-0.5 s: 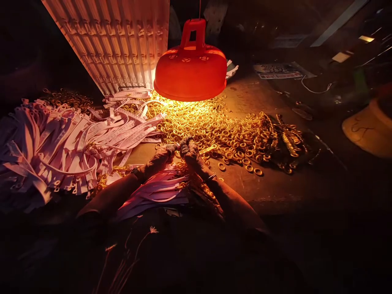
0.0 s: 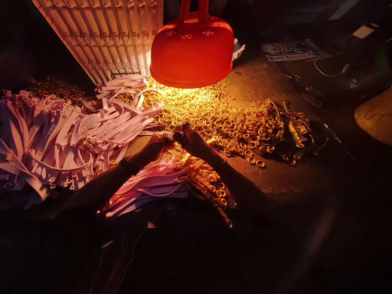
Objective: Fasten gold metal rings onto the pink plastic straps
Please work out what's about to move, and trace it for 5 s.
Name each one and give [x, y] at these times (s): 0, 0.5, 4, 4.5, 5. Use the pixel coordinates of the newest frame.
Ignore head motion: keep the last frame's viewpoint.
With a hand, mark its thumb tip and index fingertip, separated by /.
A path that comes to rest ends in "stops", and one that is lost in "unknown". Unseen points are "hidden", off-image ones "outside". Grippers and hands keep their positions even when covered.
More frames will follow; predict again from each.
pink plastic strap: [165, 136] [170, 169] hidden hidden hidden
gold metal ring: hidden hidden hidden [184, 100] [183, 135]
left hand: [177, 137]/[170, 143] [180, 170]/[173, 174] unknown

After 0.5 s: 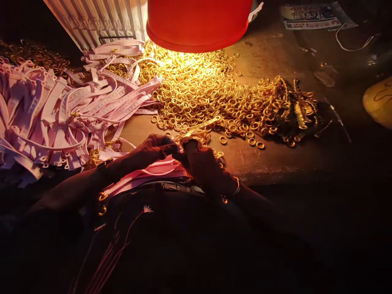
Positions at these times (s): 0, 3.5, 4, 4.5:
gold metal ring: hidden hidden [186, 72] [185, 112]

